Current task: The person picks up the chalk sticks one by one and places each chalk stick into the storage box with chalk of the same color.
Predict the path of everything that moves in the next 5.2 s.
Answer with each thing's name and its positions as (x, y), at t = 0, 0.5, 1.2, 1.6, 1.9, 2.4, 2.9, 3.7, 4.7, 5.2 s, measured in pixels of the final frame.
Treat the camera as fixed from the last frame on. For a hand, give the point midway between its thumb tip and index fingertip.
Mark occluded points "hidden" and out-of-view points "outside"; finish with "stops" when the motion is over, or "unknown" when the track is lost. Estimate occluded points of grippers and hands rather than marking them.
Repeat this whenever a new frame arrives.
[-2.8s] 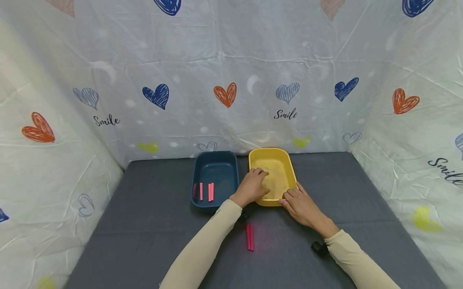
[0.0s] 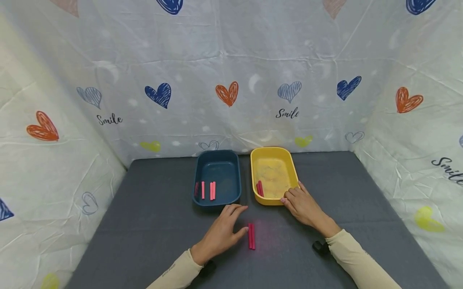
dark pink chalk stick: (250, 236) (250, 236) (250, 236) (250, 236) (250, 236) (250, 236) (250, 235) (249, 221) (253, 199) (257, 190)
left hand: (235, 216) (236, 223) (236, 231) (236, 233) (236, 234) (237, 233) (237, 232) (236, 220) (240, 198) (244, 189)

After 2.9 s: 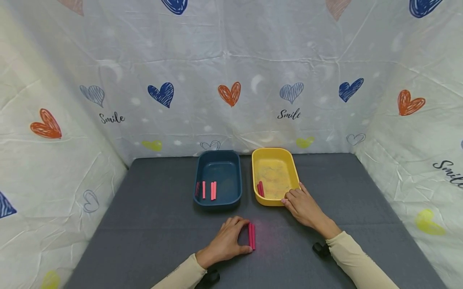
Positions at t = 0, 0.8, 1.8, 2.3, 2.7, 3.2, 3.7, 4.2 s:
dark pink chalk stick: (250, 235) (249, 221) (254, 199) (258, 190) (261, 185) (264, 181) (269, 179) (273, 177)
left hand: (237, 232) (236, 220) (241, 198) (245, 189) (248, 184) (251, 181) (255, 179) (259, 176)

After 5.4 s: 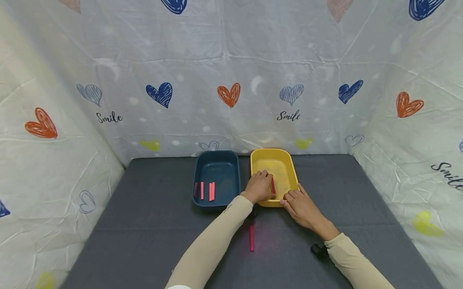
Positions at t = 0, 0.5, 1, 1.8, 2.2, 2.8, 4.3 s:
dark pink chalk stick: (273, 185) (273, 188) (286, 188) stops
left hand: (259, 185) (258, 185) (259, 183) (251, 182) (246, 187) (237, 199) (235, 231)

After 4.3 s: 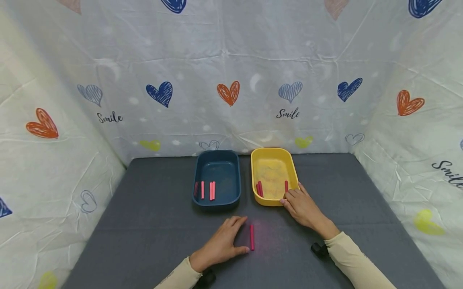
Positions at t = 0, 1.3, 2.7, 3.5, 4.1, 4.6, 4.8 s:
dark pink chalk stick: (252, 237) (253, 237) (249, 230) (247, 212) (249, 195) (257, 185) (260, 183)
left hand: (235, 230) (238, 234) (236, 229) (234, 211) (236, 193) (244, 184) (246, 183)

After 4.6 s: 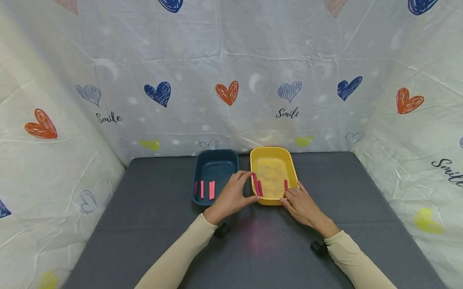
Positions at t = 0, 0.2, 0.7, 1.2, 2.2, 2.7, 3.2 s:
dark pink chalk stick: (256, 185) (259, 182) (263, 177) (267, 175) (275, 175) (276, 179) (275, 182)
left hand: (243, 184) (246, 182) (249, 177) (252, 174) (260, 174) (261, 178) (261, 181)

